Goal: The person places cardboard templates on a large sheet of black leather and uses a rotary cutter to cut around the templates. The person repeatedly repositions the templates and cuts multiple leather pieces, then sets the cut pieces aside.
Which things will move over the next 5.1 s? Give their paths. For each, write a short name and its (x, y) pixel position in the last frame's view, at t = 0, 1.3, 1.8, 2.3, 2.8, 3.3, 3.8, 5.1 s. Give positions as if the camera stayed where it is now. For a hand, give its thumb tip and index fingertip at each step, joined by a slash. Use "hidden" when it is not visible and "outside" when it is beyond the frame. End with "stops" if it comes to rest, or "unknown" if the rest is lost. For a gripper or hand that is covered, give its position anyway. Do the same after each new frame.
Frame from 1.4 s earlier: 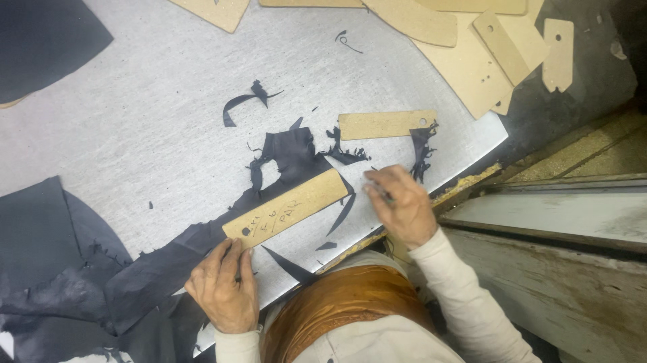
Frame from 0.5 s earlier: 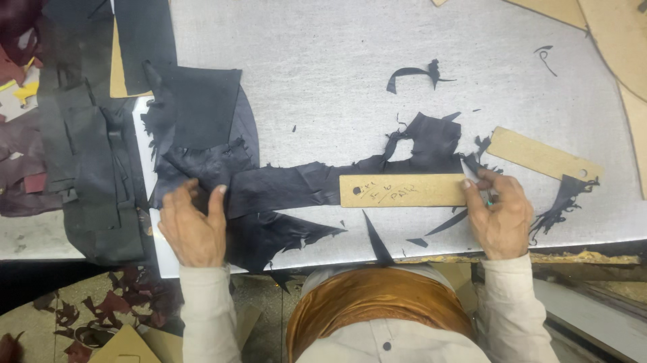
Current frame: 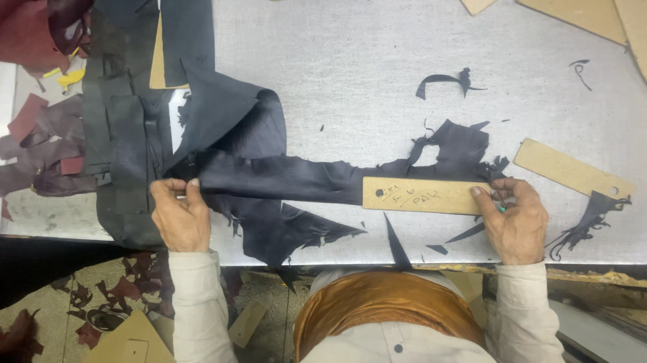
large ragged black leather sheet: (253, 179) (267, 182) (283, 181) stops
teal-handled cutter: (500, 204) (511, 230) (526, 233) (455, 266) (403, 189) (418, 191) (541, 210) (381, 208)
left hand: (194, 178)/(181, 182) (344, 222)/(340, 211) (433, 255)/(425, 213) (436, 265)/(428, 214) (446, 286)/(422, 220) (442, 291)/(423, 223) (448, 286)/(432, 214) (422, 180)/(445, 183)
right hand: (477, 191)/(497, 185) (500, 219)/(512, 206) (519, 240)/(532, 215) (455, 282)/(447, 260) (412, 198)/(405, 178) (395, 201)/(387, 179) (542, 219)/(546, 203) (370, 218)/(374, 196)

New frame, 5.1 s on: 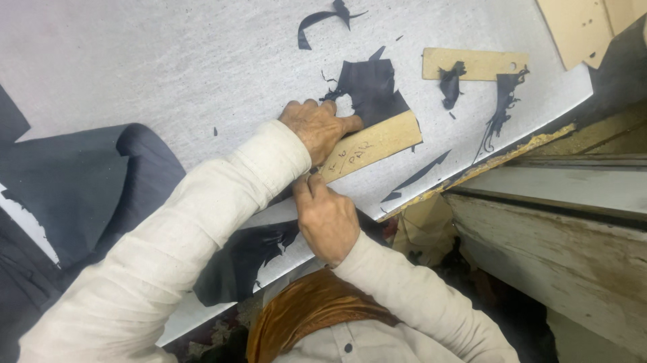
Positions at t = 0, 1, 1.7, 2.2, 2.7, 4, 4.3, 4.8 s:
narrow cardboard template with handwriting: (362, 148) (363, 180) (363, 180) (362, 159) (383, 156) hidden (523, 64) (523, 64)
large ragged black leather sheet: (136, 192) (180, 215) (170, 215) (170, 215) (177, 197) (225, 164) (225, 156) (218, 191)
teal-handled cutter: (313, 185) (406, 140) (403, 143) (399, 160) (370, 157) (459, 27) (389, 130) (429, 120)
rectangular black leather strip: hidden (332, 162) (304, 223) outside outside hidden hidden hidden
left hand: (339, 135)/(362, 126) (276, 177)/(260, 163) (289, 235)/(295, 224) (6, 267)/outside (185, 235)/(157, 222) (279, 209)/(237, 182) (268, 194)/(250, 175) (251, 225)/(218, 209)
right hand: (308, 199)/(301, 176) (391, 144)/(400, 141) (380, 152)/(378, 125) (383, 173)/(381, 133) (363, 168)/(367, 130) (451, 38)/(462, 14) (381, 134)/(383, 95) (410, 115)/(424, 91)

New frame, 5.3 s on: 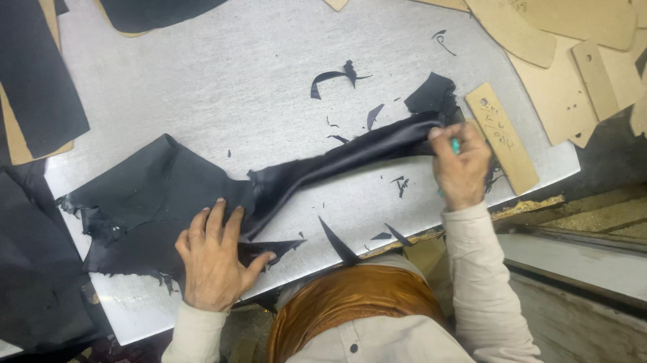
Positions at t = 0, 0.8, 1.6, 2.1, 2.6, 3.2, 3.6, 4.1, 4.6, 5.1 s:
narrow cardboard template with handwriting: (501, 138) (501, 138) (501, 138) (503, 133) (501, 139) (336, 176) (339, 169) (345, 166) (330, 171) (346, 170)
large ragged black leather sheet: (227, 202) (231, 193) (239, 212) (248, 208) (238, 209) (233, 211) stops
teal-handled cutter: (455, 145) (410, 157) (418, 173) (537, 182) (527, 186) (399, 170) (397, 228) (395, 221) (386, 203) (344, 195)
left hand: (270, 251)/(235, 216) (207, 214)/(204, 198) (360, 216)/(318, 161) (397, 228)/(370, 163) (312, 219)/(258, 175) (279, 203)/(269, 187) (281, 194)/(272, 183) (283, 190)/(279, 186) (296, 190)/(293, 178) (315, 172)/(301, 162)
right hand: (436, 128)/(439, 140) (393, 148)/(402, 149) (412, 166)/(410, 156) (518, 179)/(532, 176) (493, 185)/(526, 183) (383, 172)/(378, 162) (396, 226)/(390, 192) (394, 222)/(393, 186) (380, 203)/(376, 190) (304, 204)/(297, 197)

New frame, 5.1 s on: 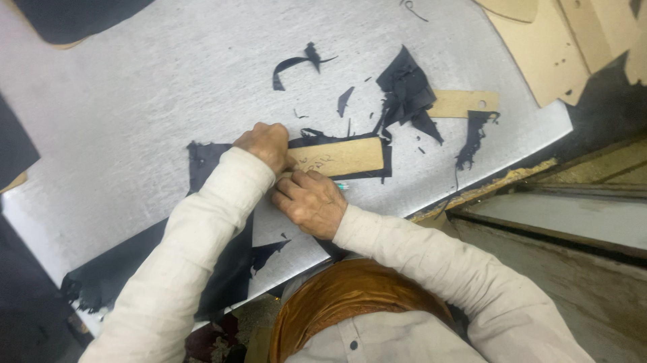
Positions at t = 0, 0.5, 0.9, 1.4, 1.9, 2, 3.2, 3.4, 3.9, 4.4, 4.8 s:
narrow cardboard template with handwriting: (326, 160) (322, 164) (313, 171) (314, 166) (318, 164) (315, 167) (336, 155) (331, 157) (325, 199) (315, 199) (315, 199)
large ragged black leather sheet: (217, 247) (217, 247) (217, 247) (217, 247) (217, 247) (217, 247) (217, 247) (217, 247) (217, 247) (177, 264) (190, 252)
teal-handled cutter: (329, 185) (421, 177) (383, 150) (404, 176) (322, 147) (335, 148) (302, 223) (297, 236) (396, 160) (480, 110) (354, 182)
rectangular black leather strip: hidden hidden hidden hidden hidden hidden hidden hidden (320, 155) (407, 115) (278, 288)
left hand: (295, 163)/(278, 155) (288, 172)/(281, 159) (325, 189)/(347, 156) (336, 203)/(338, 163) (365, 240)/(330, 178) (364, 239)/(330, 178) (319, 144)/(323, 136) (315, 146)/(324, 136) (308, 222)/(289, 178) (286, 208)/(212, 169) (273, 288)/(279, 261)
right hand: (287, 199)/(279, 193) (423, 183)/(423, 171) (384, 164)/(383, 148) (396, 180)/(399, 167) (282, 163)/(270, 148) (298, 163)/(286, 150) (272, 188)/(269, 191) (302, 244)/(296, 226) (373, 154)/(396, 142) (435, 110)/(448, 103) (329, 187)/(324, 156)

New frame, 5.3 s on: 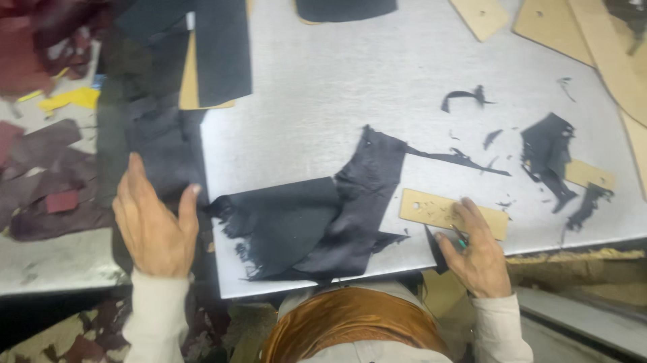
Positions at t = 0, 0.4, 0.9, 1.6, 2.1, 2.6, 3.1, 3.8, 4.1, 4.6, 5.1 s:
narrow cardboard template with handwriting: (454, 214) (530, 202) (591, 201) stops
large ragged black leather sheet: (339, 217) (339, 217) (346, 250) (386, 157) (373, 168) (361, 173) (383, 177) (390, 182) (391, 186) (393, 182) (393, 175)
teal-handled cutter: (460, 240) (508, 206) (444, 186) (538, 169) (543, 168) (554, 157) (594, 190) (519, 217) (498, 231) (493, 234) (420, 234)
left hand: (195, 189)/(136, 158) (311, 283)/(283, 249) (281, 341)/(267, 325) (284, 207)/(234, 191) (274, 214)/(235, 200) (215, 258)/(213, 232) (312, 233)/(290, 206) (402, 213)/(353, 167) (439, 239)/(407, 175) (401, 209)/(372, 155) (331, 203)/(291, 158)
right hand: (440, 237)/(459, 205) (491, 186)/(515, 176) (413, 188)/(416, 188) (523, 155)/(540, 149) (529, 156)/(537, 148) (538, 150)/(541, 144) (578, 184)/(580, 175) (504, 201)/(518, 185) (482, 218)/(495, 200) (481, 221)/(494, 204) (389, 222)/(391, 192)

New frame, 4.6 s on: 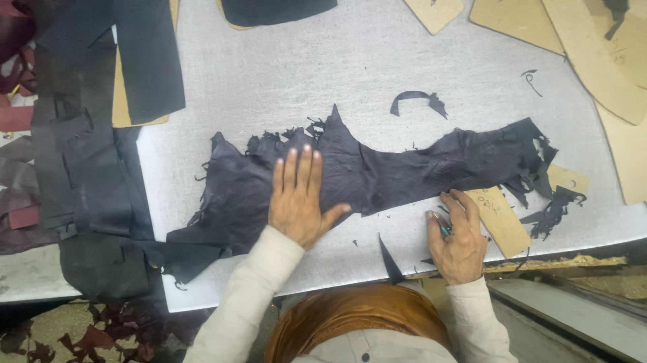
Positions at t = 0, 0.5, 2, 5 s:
large ragged black leather sheet: (339, 179) (338, 172) (377, 153) (377, 153)
teal-handled cutter: (443, 228) (366, 233) (481, 245) outside
wide cardboard template with hole: (516, 20) (516, 20) (516, 20) (628, 26)
left hand: (349, 207)/(314, 153) (277, 205)/(230, 163) (394, 186)/(367, 127) (258, 189)/(206, 162)
right hand: (432, 215)/(444, 196) (335, 221)/(334, 191) (408, 201)/(454, 166) outside

